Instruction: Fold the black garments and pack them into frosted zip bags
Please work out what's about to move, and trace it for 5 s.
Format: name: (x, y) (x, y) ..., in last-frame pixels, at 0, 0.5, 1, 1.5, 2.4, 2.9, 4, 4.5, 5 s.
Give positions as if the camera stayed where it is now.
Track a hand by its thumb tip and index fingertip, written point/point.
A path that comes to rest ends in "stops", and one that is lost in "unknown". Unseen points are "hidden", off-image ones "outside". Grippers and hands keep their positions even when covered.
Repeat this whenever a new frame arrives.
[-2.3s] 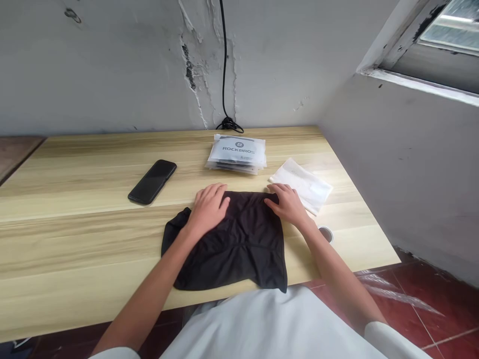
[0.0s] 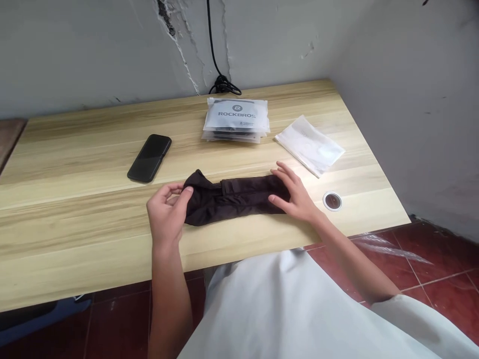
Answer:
black fabric garment: (234, 196) (268, 193) (251, 198) (247, 196) (246, 201) (255, 224) (250, 201) (247, 208) (251, 210)
frosted zip bag: (309, 146) (309, 146) (309, 146) (309, 146) (300, 160) (279, 175) (278, 185) (273, 192) (275, 184)
left hand: (198, 187)/(194, 187) (266, 190)/(265, 177) (230, 195)/(217, 188) (246, 214)/(247, 204) (240, 194)/(229, 177) (253, 216)/(252, 213) (255, 189)/(254, 175) (251, 199)/(255, 190) (250, 197)/(255, 187)
right hand: (271, 195)/(270, 172) (292, 177)/(287, 169) (275, 197)/(273, 182) (276, 200)/(273, 181) (300, 185)/(296, 173) (279, 201)/(274, 201) (270, 211)/(262, 209) (265, 225)/(255, 222) (291, 209)/(285, 192)

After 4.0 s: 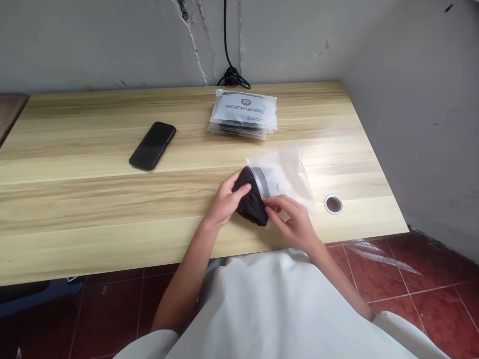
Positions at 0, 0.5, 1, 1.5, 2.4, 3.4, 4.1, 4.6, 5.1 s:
black fabric garment: (251, 197) (247, 204) (250, 207) (242, 215) hidden (250, 208) (243, 195) (246, 194) (260, 199)
frosted zip bag: (281, 182) (276, 189) (278, 181) (270, 202) (259, 218) (271, 185) (255, 174) (266, 191) (266, 199)
left hand: (256, 185)/(256, 172) (252, 195)/(256, 186) (251, 193)/(256, 184) (254, 209)/(254, 201) unknown
right hand: (270, 209)/(262, 206) (265, 222)/(254, 218) (291, 208)/(287, 190) (312, 233)/(277, 196) (267, 213)/(266, 201) (282, 197)/(284, 187) (261, 206)/(267, 218) (292, 186)/(285, 184) (264, 198)/(269, 192)

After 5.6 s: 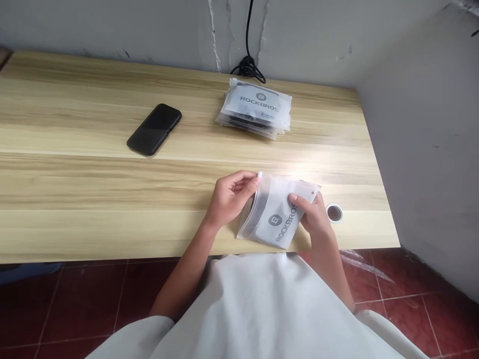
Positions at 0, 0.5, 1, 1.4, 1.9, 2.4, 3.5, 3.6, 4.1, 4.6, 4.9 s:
frosted zip bag: (277, 211) (280, 222) (290, 191) (269, 192) (268, 190) (259, 173) (251, 153) (251, 153) (253, 155) stops
left hand: (262, 181)/(262, 183) (271, 185)/(267, 191) (256, 212)/(251, 220) (245, 187)/(247, 181) (265, 205)/(258, 176) (253, 182)/(258, 164) (204, 140)/(206, 145) (208, 141)/(208, 147) (221, 149)/(207, 161) (219, 149)/(211, 159) (221, 152)/(219, 158)
right hand: (290, 196)/(289, 192) (273, 183)/(271, 189) (298, 146)/(296, 149) (260, 184)/(265, 164) (255, 184)/(258, 164) (263, 165)/(261, 151) (296, 148)/(290, 150) (292, 150)/(287, 151) (284, 149)/(282, 148) (289, 150)/(283, 150) (290, 151)/(285, 150)

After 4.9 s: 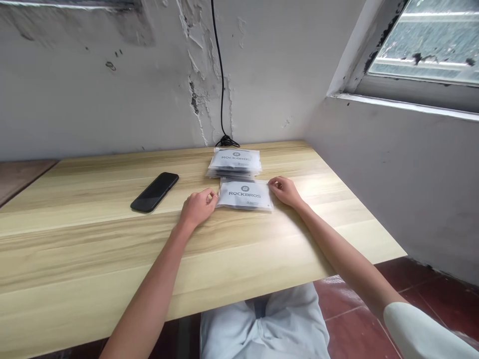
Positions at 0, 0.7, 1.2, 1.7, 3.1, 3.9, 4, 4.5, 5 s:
frosted zip bag: (245, 194) (244, 194) (242, 195) (244, 194) (243, 196) (243, 196) (243, 196) (239, 216) (235, 225)
left hand: (214, 198)/(214, 203) (219, 195)/(208, 206) (216, 195)/(207, 206) (216, 195)/(207, 207) (213, 193)/(208, 206) (205, 167)/(205, 179) (207, 167)/(206, 178) (228, 192)/(215, 194) (243, 205)/(252, 198)
right hand: (273, 186)/(269, 186) (272, 188)/(268, 189) (270, 189)/(265, 190) (271, 188)/(266, 189) (270, 186)/(269, 186) (265, 181)/(270, 186) (266, 181)/(270, 186) (266, 180)/(266, 186) (253, 198)/(249, 194)

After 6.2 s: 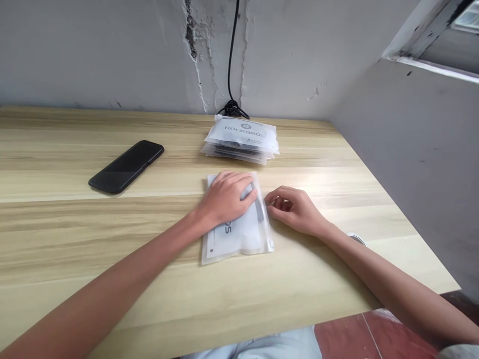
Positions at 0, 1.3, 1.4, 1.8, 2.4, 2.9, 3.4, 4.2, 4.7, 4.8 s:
black fabric garment: hidden (290, 228) (292, 225) (286, 201) (270, 258) (275, 243) (262, 220) (267, 212) (265, 221) (267, 218)
frosted zip bag: (237, 221) (245, 245) (235, 241) (187, 212) (266, 190) (307, 166) (325, 166) stops
left hand: (255, 190)/(257, 186) (275, 249)/(274, 196) (264, 247)/(265, 194) (214, 216)/(225, 178) (263, 186)/(277, 187) (282, 271)/(277, 220) (258, 214)/(255, 212) (260, 235)/(263, 217) (210, 216)/(216, 211) (234, 214)/(237, 204)
right hand: (271, 209)/(266, 207) (282, 220)/(281, 216) (289, 214)/(288, 211) (295, 198)/(284, 184) (276, 231)/(262, 207) (312, 173)/(315, 176) (276, 216)/(271, 194) (272, 224)/(261, 197) (288, 211)/(275, 193) (283, 207)/(271, 192)

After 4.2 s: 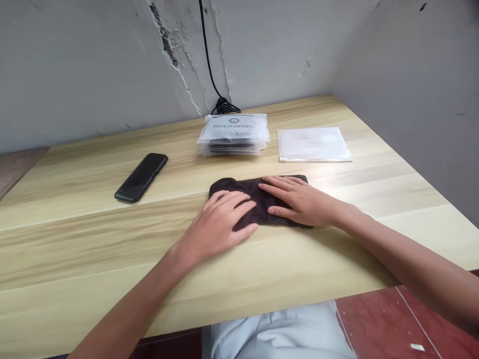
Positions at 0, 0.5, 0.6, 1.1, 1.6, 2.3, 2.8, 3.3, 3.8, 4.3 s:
black fabric garment: (259, 201) (256, 210) (259, 207) (263, 216) (257, 223) (253, 214) (256, 210) (250, 219) (253, 222) (246, 232)
left hand: (255, 223)/(257, 207) (203, 212)/(210, 207) (227, 208)/(231, 197) (222, 206)/(232, 196) (233, 227)/(233, 216) (240, 188)/(241, 181) (234, 228)/(226, 232) (218, 278)/(222, 277) (242, 244)/(240, 208) (221, 205)/(223, 188)
right hand: (268, 212)/(256, 188) (281, 198)/(270, 181) (275, 195)/(265, 182) (291, 192)/(280, 193) (314, 221)/(302, 207) (301, 164)/(299, 158) (308, 213)/(302, 207) (340, 239)/(334, 242) (266, 253)/(255, 203) (261, 258)/(250, 206)

